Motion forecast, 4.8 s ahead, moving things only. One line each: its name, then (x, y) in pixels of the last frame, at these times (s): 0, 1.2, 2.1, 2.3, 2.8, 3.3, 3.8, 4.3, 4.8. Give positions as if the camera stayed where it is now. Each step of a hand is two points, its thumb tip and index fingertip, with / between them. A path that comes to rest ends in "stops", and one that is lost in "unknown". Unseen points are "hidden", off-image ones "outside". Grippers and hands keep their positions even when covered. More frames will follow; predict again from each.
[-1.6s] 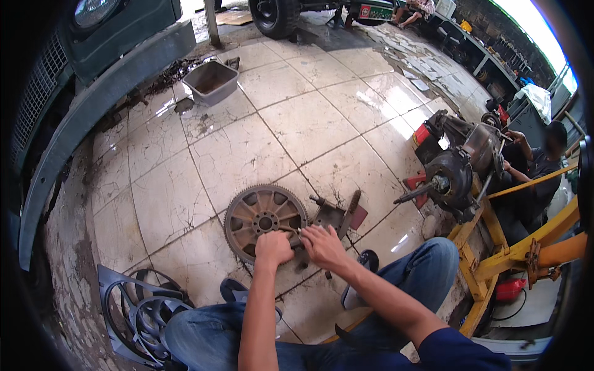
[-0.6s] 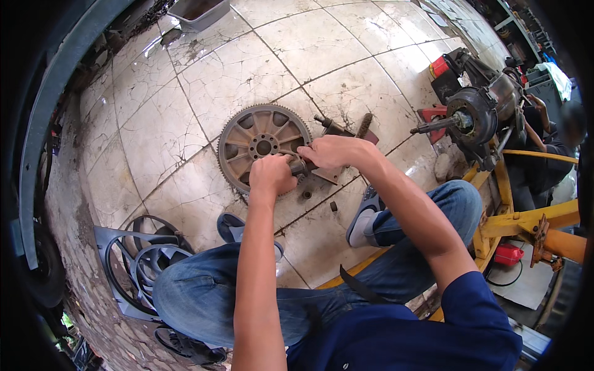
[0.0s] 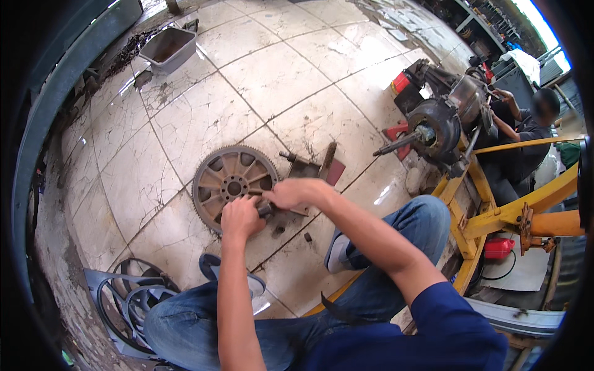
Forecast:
rusty metal shaft with collar: (265, 209) (265, 212) (264, 218) (262, 218) (256, 208) (252, 200) (263, 213) (254, 194) (262, 198)
small pale-backed piece of sandpaper: hidden hidden hidden hidden (290, 192) (281, 179) (287, 193) (286, 186) (284, 178)
left hand: (258, 218)/(258, 203) (257, 219)/(258, 204) (259, 224)/(259, 207) (259, 225)/(258, 208) (257, 215)/(257, 198) (254, 206)/(252, 195) (258, 221)/(257, 208) (249, 204)/(249, 188) (254, 209)/(255, 197)
right hand: (267, 198)/(271, 200) (266, 200)/(281, 210) (264, 210)/(278, 220) (266, 213)/(279, 219) (262, 206)/(268, 194) (258, 198)/(263, 181) (270, 213)/(270, 192) (262, 187)/(261, 180) (269, 192)/(268, 182)

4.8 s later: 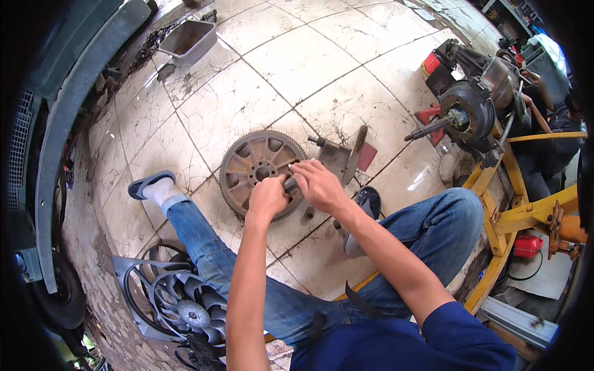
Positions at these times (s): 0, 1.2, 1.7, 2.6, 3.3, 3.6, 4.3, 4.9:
rusty metal shaft with collar: (290, 184) (291, 194) (294, 192) (288, 190) (290, 192) (291, 194) (292, 196) (298, 196)
left hand: (280, 195)/(282, 182) (284, 201)/(286, 191) (289, 203)/(289, 191) (284, 199)/(287, 186) (289, 195)/(286, 189) (290, 198)/(288, 191) (289, 205)/(287, 195) (291, 204)/(290, 195)
right hand: (295, 178)/(294, 167) (290, 183)/(309, 196) (294, 183)/(307, 187) (287, 182)/(302, 191) (287, 182)/(300, 189) (287, 183)/(304, 195) (288, 185)/(305, 197) (294, 180)/(308, 188)

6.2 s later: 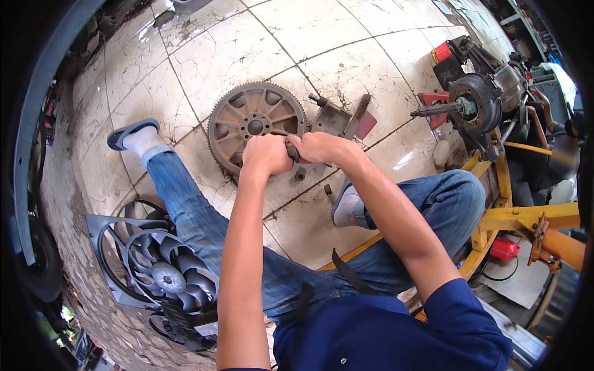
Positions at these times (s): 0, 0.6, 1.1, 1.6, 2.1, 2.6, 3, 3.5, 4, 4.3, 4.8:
rusty metal shaft with collar: (292, 151) (283, 143) (283, 148) (286, 147) (286, 142) (291, 141) (294, 144) (293, 139) (290, 143) (292, 142) (294, 145)
small pale-backed piece of sandpaper: hidden hidden hidden hidden hidden (319, 127) (322, 132) (322, 130) (320, 127) (320, 129) (358, 138)
left hand: (282, 159)/(283, 149) (280, 151)/(278, 143) (283, 156)/(279, 147) (285, 149)/(279, 146) (284, 144)/(277, 142) (288, 143)/(281, 144) (288, 146)/(282, 147) (289, 147)/(281, 145) (288, 148)/(281, 146) (286, 149)/(281, 144) (282, 153)/(283, 144)
right hand: (290, 139)/(299, 147) (286, 132)/(295, 144) (286, 141)/(292, 150) (288, 145)/(293, 144) (287, 142)/(295, 125) (290, 139)/(295, 124) (293, 142)/(296, 128) (295, 149)/(299, 126) (291, 141)/(295, 121) (294, 148)/(297, 127) (335, 131)/(322, 126)

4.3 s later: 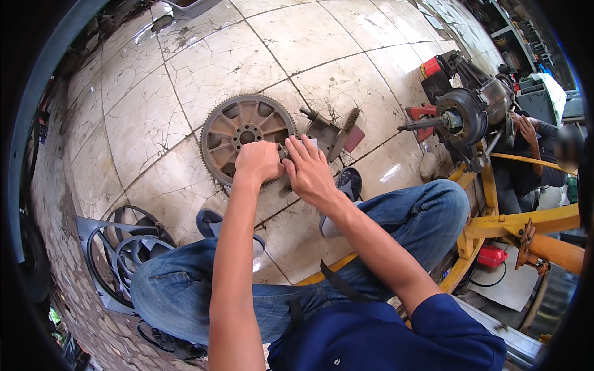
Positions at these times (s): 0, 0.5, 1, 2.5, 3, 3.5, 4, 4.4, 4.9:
rusty metal shaft with collar: (283, 156) (286, 159) (282, 161) (279, 167) (279, 167) (278, 165) (279, 163) (279, 163) (284, 164)
small pale-backed piece of sandpaper: (311, 145) (348, 154) hidden hidden (313, 157) hidden hidden hidden hidden
left hand: (277, 163)/(273, 158) (274, 167)/(274, 158) (270, 168)/(272, 156) (274, 174)/(272, 160) (277, 172)/(272, 161) (276, 169)/(279, 146) (278, 166)/(279, 148) (278, 169)/(280, 151) (279, 170)/(283, 152)
right hand: (286, 162)/(289, 142) (326, 147)/(313, 142) (309, 152)/(306, 141) (296, 168)/(295, 156) (288, 172)/(288, 159) (284, 165)/(286, 160) (280, 164)/(286, 158) (282, 163)/(287, 165) (286, 162)/(290, 162)

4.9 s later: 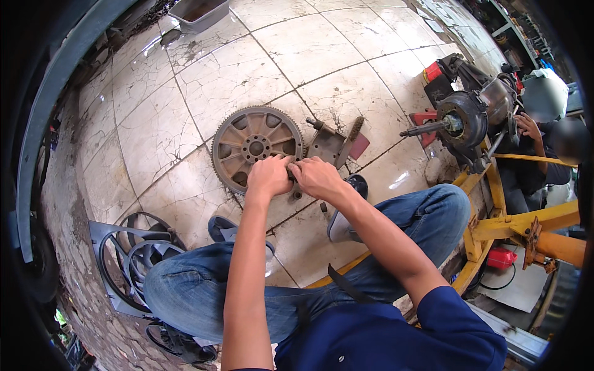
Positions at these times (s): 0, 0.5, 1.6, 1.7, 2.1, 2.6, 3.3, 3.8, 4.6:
small pale-backed piece of sandpaper: hidden hidden hidden hidden hidden (301, 172) (310, 164) (316, 158) (316, 158)
right hand: (292, 170)/(297, 171) (294, 161)/(308, 174) (309, 167)/(301, 165) (309, 166)/(300, 164) (306, 170)/(299, 167) (308, 171)/(297, 164) (310, 172)/(299, 156) (306, 175)/(297, 154) (303, 178)/(296, 154)

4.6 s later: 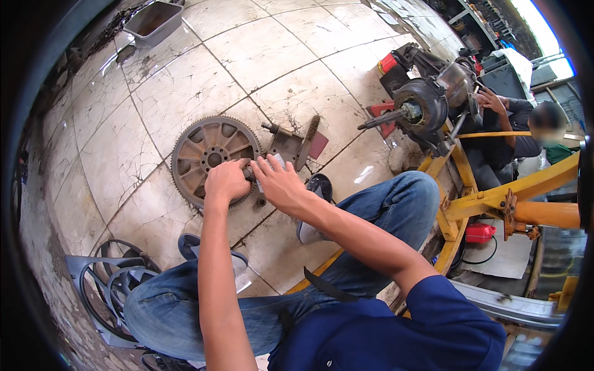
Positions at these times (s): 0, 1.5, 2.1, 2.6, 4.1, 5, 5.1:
left hand: (241, 180)/(246, 160) (245, 183)/(245, 168) (245, 184)/(244, 170) (246, 183)/(245, 168) (247, 181)/(247, 170) stops
right hand: (265, 183)/(255, 160) (273, 184)/(259, 163) (273, 183)/(258, 162) (272, 185)/(260, 168) (278, 175)/(261, 161) (275, 179)/(261, 159) (274, 181)/(261, 161)

